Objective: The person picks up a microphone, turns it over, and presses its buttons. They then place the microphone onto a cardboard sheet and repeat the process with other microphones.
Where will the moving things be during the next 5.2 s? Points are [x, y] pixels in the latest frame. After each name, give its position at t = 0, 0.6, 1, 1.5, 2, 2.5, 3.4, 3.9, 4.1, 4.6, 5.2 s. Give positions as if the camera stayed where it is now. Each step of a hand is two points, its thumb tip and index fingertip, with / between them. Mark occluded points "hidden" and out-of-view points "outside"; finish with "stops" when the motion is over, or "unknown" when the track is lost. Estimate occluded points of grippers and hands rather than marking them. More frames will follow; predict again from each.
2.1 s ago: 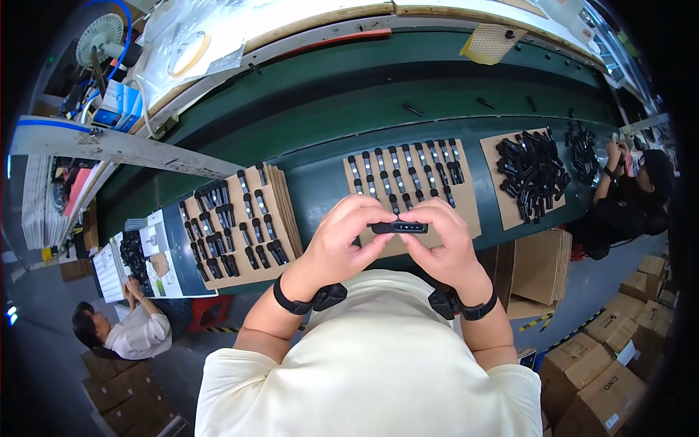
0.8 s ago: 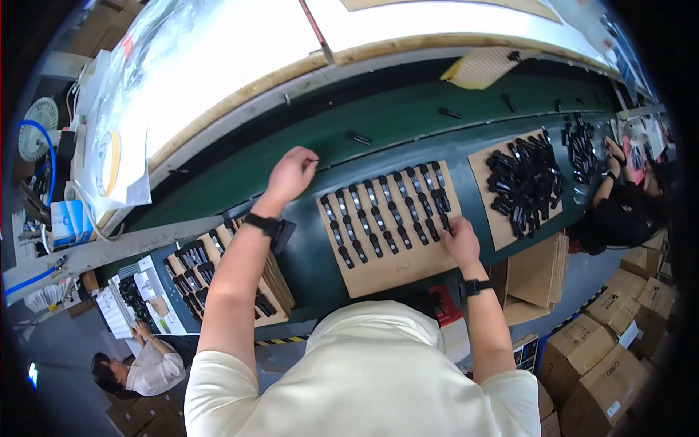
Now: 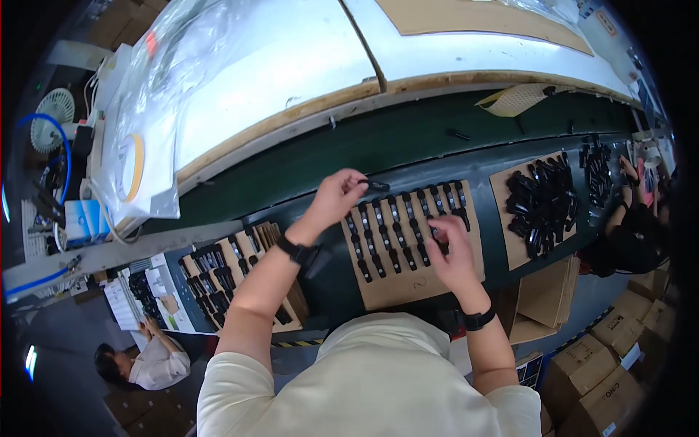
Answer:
small black microphone: [374, 185] [383, 360] [390, 385] [421, 308] [474, 241] stops
small black microphone: [458, 134] [458, 134] [458, 134] [458, 134] [458, 134] [458, 134] [380, 148] [368, 155] [362, 159] [388, 321] [370, 389]
small black microphone: [519, 126] [519, 126] [519, 126] [519, 126] [519, 126] [519, 126] [473, 138] [474, 150] [474, 157] [397, 419] outside
left hand: [364, 190]/[362, 181] [374, 322]/[375, 310] [382, 338]/[383, 329] [382, 301]/[386, 289] [337, 256]/[336, 248] [331, 236]/[332, 230] [358, 158]/[358, 151] [351, 172]/[352, 165] [364, 172]/[365, 163] [375, 316]/[380, 297] [371, 370]/[370, 367]
right hand: [429, 242]/[434, 225] [391, 322]/[395, 312] [400, 341]/[405, 331] [425, 295]/[429, 284] [472, 244]/[478, 240] [471, 244]/[476, 237] [469, 146]/[473, 136] [461, 140]/[458, 134] [481, 169]/[476, 161] [403, 318]/[409, 296] [388, 375]/[393, 363]

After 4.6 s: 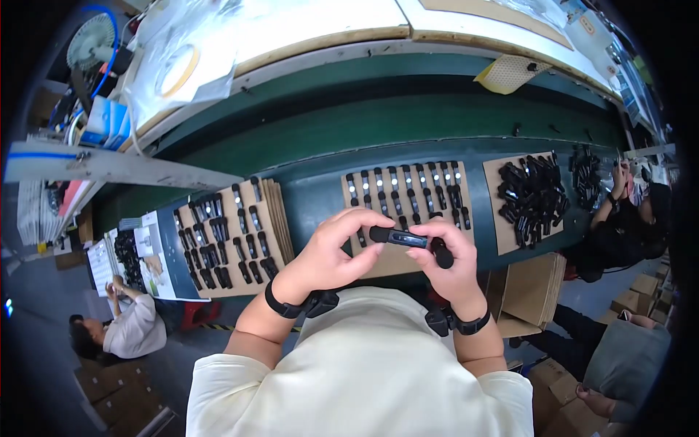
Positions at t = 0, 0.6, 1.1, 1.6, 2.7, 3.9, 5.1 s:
small black microphone: [398, 237] [376, 315] [368, 268] [362, 260] stops
small black microphone: [441, 252] outside [349, 426] [389, 319] [382, 328] [360, 378] [378, 256]
left hand: [380, 247]/[387, 224] [373, 304]/[376, 290] [361, 263]/[362, 246] [362, 257]/[359, 250] [387, 276]/[387, 259] [386, 308]/[393, 295] [348, 271]/[346, 265]
right hand: [406, 254]/[414, 228] [391, 309]/[399, 290] [407, 282]/[411, 264] [422, 275]/[422, 261] [414, 283]/[417, 271] [409, 306]/[408, 295] [379, 258]/[388, 254]

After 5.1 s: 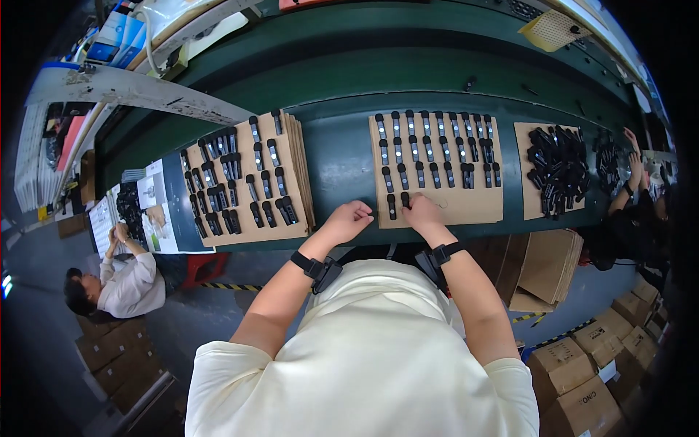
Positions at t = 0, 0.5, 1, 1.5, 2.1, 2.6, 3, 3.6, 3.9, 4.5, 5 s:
small black microphone: [470, 83] [470, 83] [470, 83] [447, 71] [464, 74] [300, 218] [328, 217] [357, 214] [368, 207] [377, 227] [394, 233]
left hand: [371, 219]/[368, 213] [375, 208]/[373, 205] [429, 110]/[427, 109] [433, 93]/[426, 87] [444, 115]/[437, 103] [376, 192]/[368, 171] [390, 193]/[378, 171] [403, 193]/[395, 171] [401, 203]/[400, 184] [394, 220]/[399, 199] [396, 225]/[395, 202]
right hand: [402, 209]/[412, 206] [416, 209]/[423, 204] [454, 205]/[456, 204] [491, 213]/[492, 213] [473, 152]/[474, 134] [412, 171]/[405, 146] [412, 169]/[409, 136] [421, 181]/[424, 165] [433, 196]/[432, 177] [418, 220]/[415, 197] [422, 224]/[420, 204]

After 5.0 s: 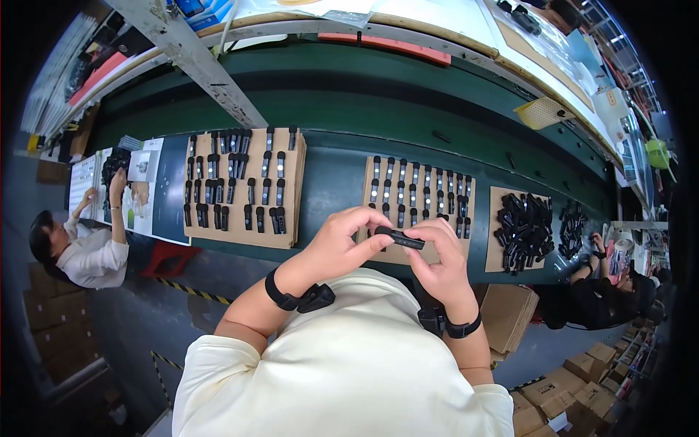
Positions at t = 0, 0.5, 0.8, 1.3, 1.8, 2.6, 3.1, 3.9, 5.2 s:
small black microphone: [441, 137] [441, 137] [441, 137] [441, 137] [441, 137] [455, 138] [458, 213] [422, 244] [412, 242]
small black microphone: [510, 161] [510, 161] [510, 161] [510, 161] [510, 161] [510, 161] [510, 161] [510, 161] [442, 128]
left hand: [386, 244]/[389, 225] [374, 222]/[374, 213] [349, 229]/[346, 226] [353, 197]/[350, 196] [389, 132]/[389, 126] [410, 170]/[413, 159] [411, 229]/[412, 209] [360, 205]/[361, 197] [340, 179]/[339, 178]
right hand: [407, 247]/[411, 229] [400, 246]/[406, 243] [392, 250]/[402, 248] [395, 248]/[405, 244] [437, 267]/[439, 265] [446, 205]/[454, 187] [418, 232]/[427, 216] [413, 254]/[420, 252] [435, 147]/[441, 145]

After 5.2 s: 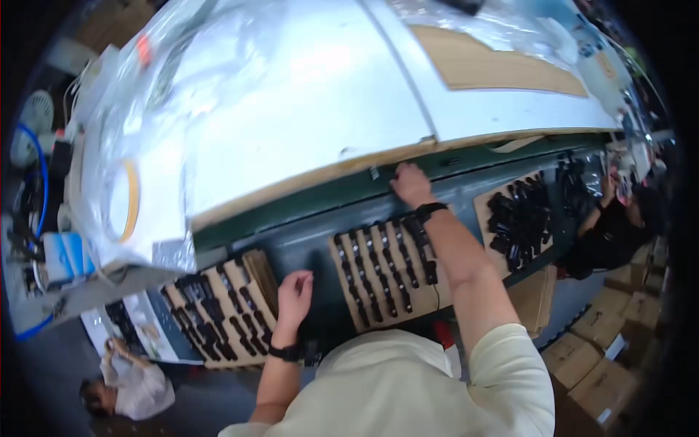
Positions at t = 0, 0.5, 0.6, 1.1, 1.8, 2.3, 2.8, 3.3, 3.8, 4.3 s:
small black microphone: [393, 175] [376, 300] [381, 318] [376, 388] [360, 393] [401, 321] [418, 297] stops
small black microphone: [450, 162] [450, 162] [450, 162] [450, 162] [450, 162] [450, 162] [450, 162] [450, 162] [450, 162] [363, 188]
small black microphone: [537, 170] [537, 170] [537, 170] [537, 170] [537, 170] [537, 170] [537, 170] [537, 170] [537, 170] [451, 165]
left hand: [309, 276]/[308, 273] [347, 286]/[345, 273] [353, 298]/[352, 284] [366, 336]/[364, 329] [384, 342]/[376, 331] [359, 311]/[352, 305] [341, 301]/[336, 300] [340, 256]/[334, 256] [365, 197]/[355, 188] [356, 191]/[352, 184]
right hand: [396, 178]/[402, 170] [368, 285]/[368, 274] [372, 301]/[373, 290] [375, 333]/[371, 320] [396, 330]/[395, 322] [411, 306]/[416, 298] [417, 292]/[426, 287] [456, 263]/[461, 260] [466, 172]/[467, 162] [446, 172]/[443, 161]

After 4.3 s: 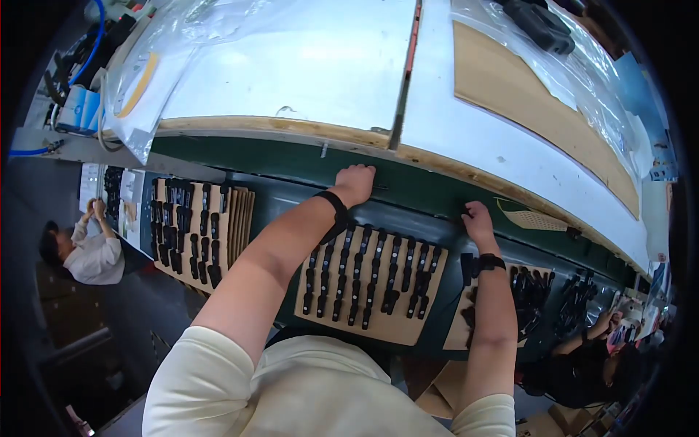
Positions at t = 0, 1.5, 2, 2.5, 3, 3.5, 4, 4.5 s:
small black microphone: [377, 188] [224, 402] [378, 323] [387, 312] hidden hidden hidden hidden
small black microphone: [466, 210] [258, 432] [387, 331] [393, 319] [328, 330] [286, 317] [270, 312] [283, 320]
left hand: [368, 187]/[368, 179] [256, 372]/[260, 360] [282, 309]/[286, 298] [279, 292]/[282, 283] [302, 321]/[304, 309] [271, 316]/[272, 306] [250, 318]/[251, 308] [261, 328]/[259, 319]
right hand: [463, 217]/[467, 205] [279, 385]/[279, 380] [383, 322]/[392, 317] [388, 317]/[399, 314] [341, 330]/[346, 320] [284, 318]/[282, 310] [257, 321]/[255, 312] [287, 332]/[288, 320]

